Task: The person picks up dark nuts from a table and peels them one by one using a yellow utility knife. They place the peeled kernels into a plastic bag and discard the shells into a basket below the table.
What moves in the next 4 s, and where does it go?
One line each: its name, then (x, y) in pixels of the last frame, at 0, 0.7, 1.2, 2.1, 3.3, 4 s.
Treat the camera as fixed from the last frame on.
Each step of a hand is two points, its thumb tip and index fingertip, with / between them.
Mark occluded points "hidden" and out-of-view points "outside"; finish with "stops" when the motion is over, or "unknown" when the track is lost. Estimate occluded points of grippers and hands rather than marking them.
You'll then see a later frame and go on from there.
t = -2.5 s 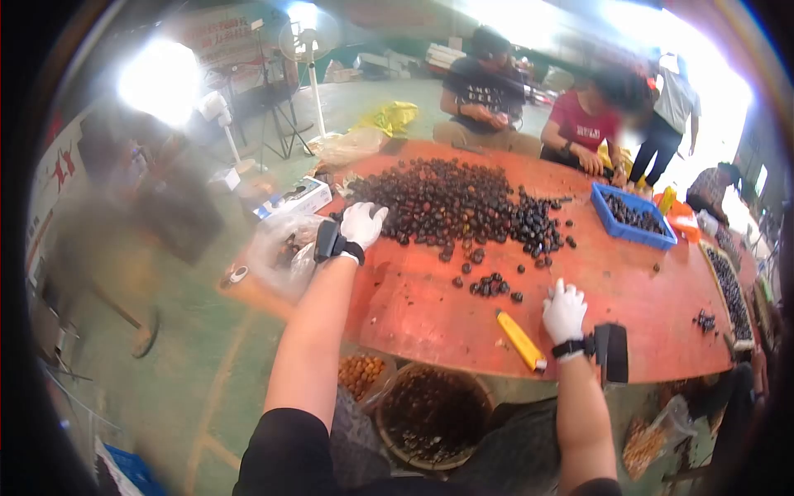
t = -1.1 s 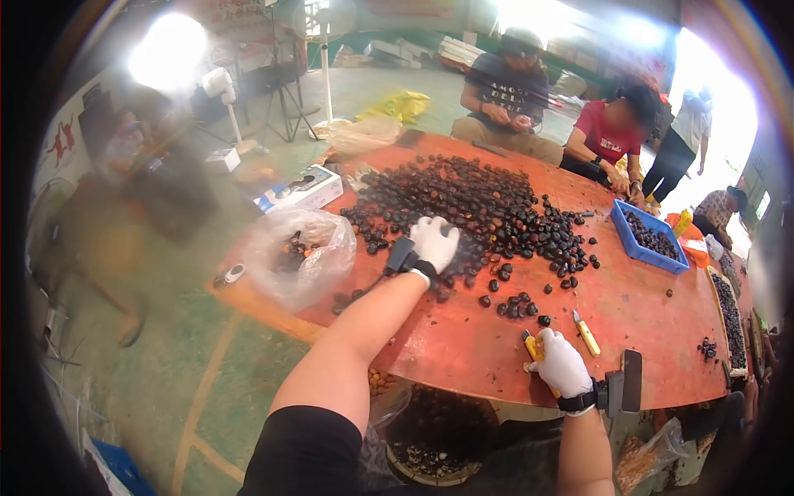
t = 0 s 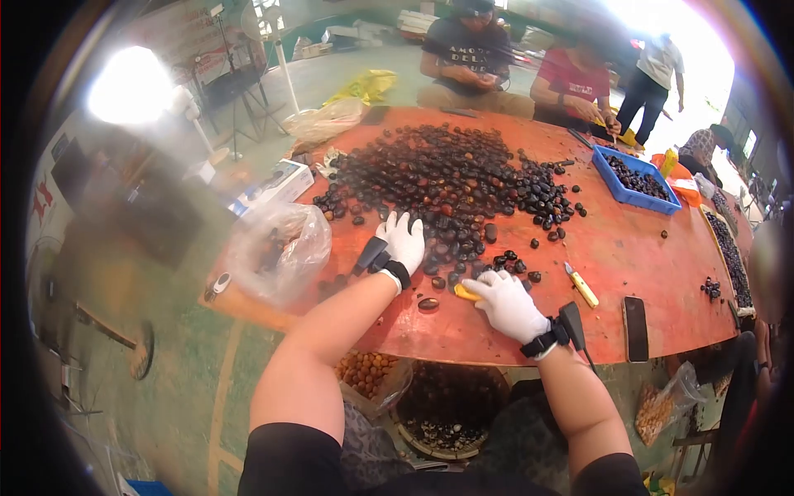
yellow utility knife: (478, 295) (508, 300) (485, 305) (530, 282) (498, 333) (502, 338)
left hand: (419, 222)/(405, 213) (437, 320)/(414, 248) (459, 300)/(430, 239) (341, 304)/(351, 276) (440, 322)/(444, 308) (444, 322)/(441, 311)
right hand: (478, 305)/(467, 283) (506, 314)/(496, 293) (493, 318)/(479, 298) (540, 298)/(535, 274) (465, 328)/(467, 319) (471, 326)/(474, 323)

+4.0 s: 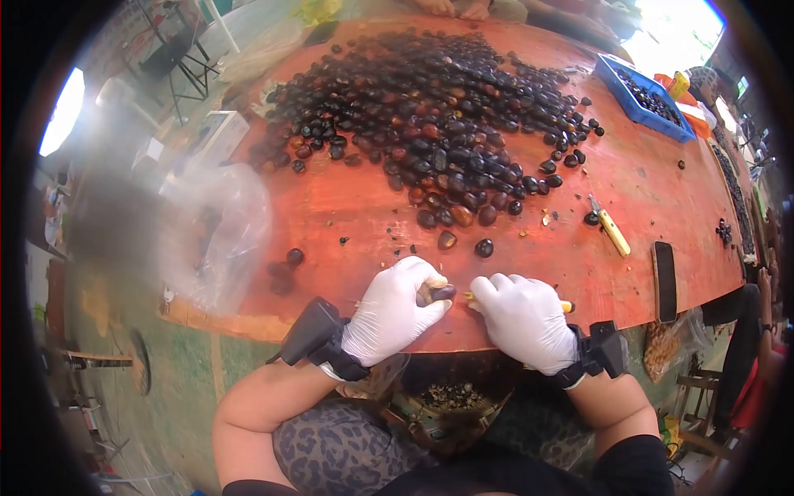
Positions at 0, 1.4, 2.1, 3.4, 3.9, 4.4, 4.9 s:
yellow utility knife: (519, 301) (537, 294) (525, 288) (535, 289) (513, 295) (519, 292) (540, 294)
dark oval nut: (442, 293) (352, 220) stops
dark nut: hidden (467, 277) (451, 289) hidden (374, 225) stops
dark nut: hidden hidden hidden (433, 218) (434, 280) (358, 239) hidden
dark nut: hidden hidden hidden hidden hidden (434, 281) (394, 258)
left hand: (446, 302)/(440, 285) (444, 284)/(452, 265) (437, 298)/(438, 280) (437, 233)/(423, 214) (435, 291)/(437, 271) (436, 292)/(429, 275) (392, 266)/(387, 241)
right hand: (483, 301)/(487, 298) (494, 293)/(510, 285) (478, 293)/(486, 287) (491, 286)/(504, 278) (471, 300)/(473, 290) (470, 289)/(479, 282) (494, 289)/(502, 283)

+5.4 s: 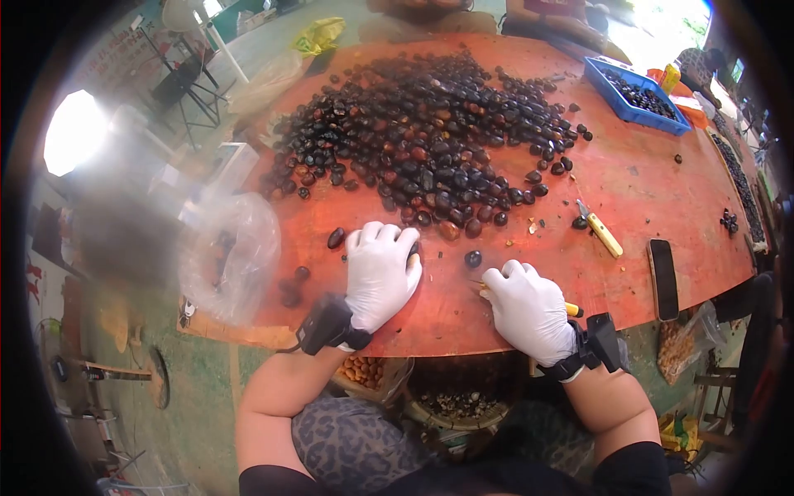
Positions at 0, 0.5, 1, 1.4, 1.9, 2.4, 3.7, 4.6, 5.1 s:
yellow utility knife: (530, 299) (530, 298) (533, 299) (530, 302) (530, 302) (528, 300) (497, 317) (514, 314) (493, 313)
dark nut: hidden hidden hidden hidden (397, 254) (402, 254) (422, 312) (357, 256) (357, 256)
dark reddish nut: hidden hidden hidden hidden hidden hidden (412, 264) (411, 281) (426, 310)
left hand: (415, 256)/(409, 240) (353, 249)/(349, 228) (439, 213)/(428, 176) (446, 259)/(438, 210) (353, 220)/(357, 210) (397, 260)/(406, 241) (429, 316)/(422, 305) (410, 291)/(412, 272) (428, 322)/(428, 302)
right hand: (487, 294)/(496, 289) (489, 293)/(499, 288) (490, 295)/(500, 288) (486, 298)/(495, 291) (486, 298)/(495, 290) (486, 296)/(495, 289) (458, 320)/(456, 313) (472, 312)/(479, 306) (453, 318)/(454, 310)

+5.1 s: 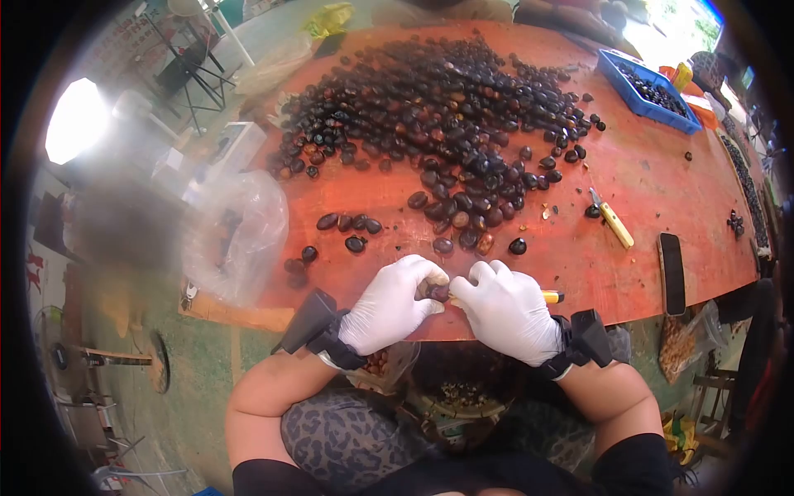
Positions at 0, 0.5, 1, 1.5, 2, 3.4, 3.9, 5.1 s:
yellow utility knife: (506, 298) (516, 302) (532, 300) (516, 297) (515, 299) (531, 300) (523, 296) (537, 298)
dark reddish nut: (438, 293) (439, 291) (406, 276) (372, 260) stops
dark nut: (443, 246) (443, 246) (444, 246) (446, 284) (445, 286) hidden (378, 239) (378, 239)
dark nut: hidden hidden hidden hidden hidden (432, 233) (450, 277) hidden
left hand: (439, 305)/(440, 284) (442, 305)/(438, 283) (447, 262)/(444, 235) (450, 297)/(447, 278) (452, 299)/(442, 279) (429, 245)/(443, 223) (448, 288)/(453, 269) (428, 225)/(432, 202)
right hand: (466, 301)/(467, 294) (471, 302)/(477, 296) (488, 294)/(496, 290) (476, 300)/(477, 291) (475, 297)/(477, 289) (488, 296)/(496, 289) (482, 293)/(485, 286) (494, 290)/(504, 286)

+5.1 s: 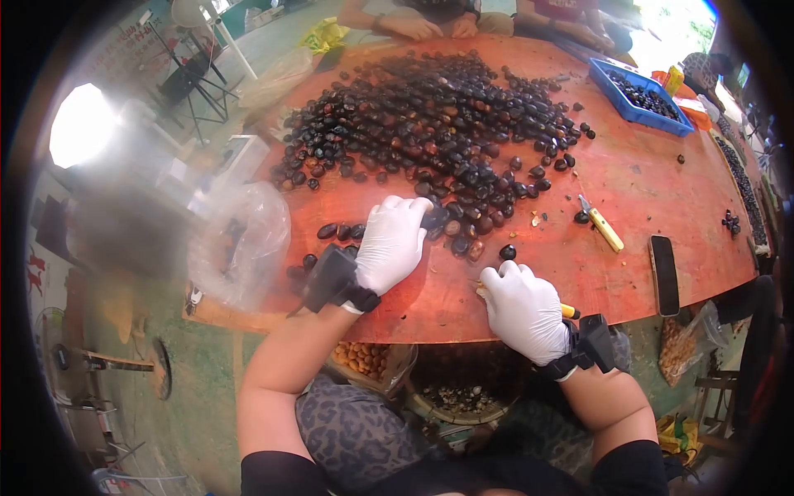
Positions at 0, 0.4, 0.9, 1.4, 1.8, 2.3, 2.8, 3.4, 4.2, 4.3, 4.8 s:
yellow utility knife: (526, 300) (522, 299) (516, 295) (519, 300) (527, 299) (519, 301) (517, 298) (518, 303) (529, 297) (527, 299) (510, 301)
dark nut: (432, 219) (439, 276) (441, 282) (432, 279) (412, 270) (380, 255) stops
dark nut: hidden hidden hidden (436, 235) (436, 232) (440, 283) (441, 285) (438, 284) (404, 245) stops
dark nut: hidden hidden hidden hidden hidden hidden hidden hidden (439, 255) (441, 276) (441, 285)
left hand: (422, 233)/(425, 211) (438, 290)/(442, 269) (441, 294)/(441, 275) (436, 285)/(429, 273) (432, 247)/(427, 229) (440, 291)/(444, 275) (442, 295)/(441, 280) (441, 291)/(434, 283) (447, 267)/(445, 242) (448, 284)/(455, 267) (442, 296)/(448, 276)
right hand: (485, 293)/(494, 289) (483, 293)/(489, 288) (479, 294)/(480, 287) (480, 297)/(488, 291) (484, 291)/(495, 287) (476, 298)/(485, 291) (476, 298)/(479, 291) (480, 299)/(484, 294) (486, 291)/(497, 286) (485, 293)/(496, 288) (469, 300)/(477, 293)

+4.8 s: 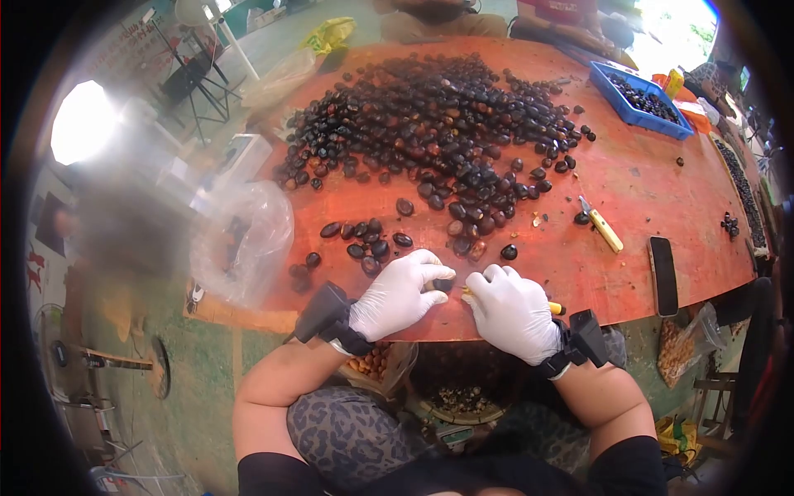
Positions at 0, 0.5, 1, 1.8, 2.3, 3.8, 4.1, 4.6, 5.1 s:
yellow utility knife: (511, 300) (518, 298) (531, 299) (524, 298) (521, 297) (529, 294) (516, 299) (537, 300) (532, 298)
dark nut: (460, 246) (460, 246) (460, 246) (447, 281) (443, 285) (389, 255) stops
reddish brown nut: (476, 250) (476, 250) (476, 250) (476, 250) (476, 250) (454, 284) (452, 284) hidden hidden
brown nut: hidden hidden hidden (457, 228) (457, 228) (457, 228) (457, 228) (457, 228) (456, 273)
left hand: (444, 294)/(450, 275) (444, 299)/(442, 279) (410, 282)/(404, 265) (446, 293)/(447, 274) (448, 297)/(441, 277) (457, 295)/(454, 276) (459, 296)/(446, 278) (437, 257)/(427, 226) (455, 289)/(459, 272)
right hand: (471, 298)/(479, 292) (480, 297)/(483, 288) (489, 292)/(498, 288) (484, 296)/(492, 289) (484, 294)/(486, 288) (491, 294)/(496, 288) (478, 296)/(483, 290) (496, 292)/(505, 288) (490, 293)/(499, 287)

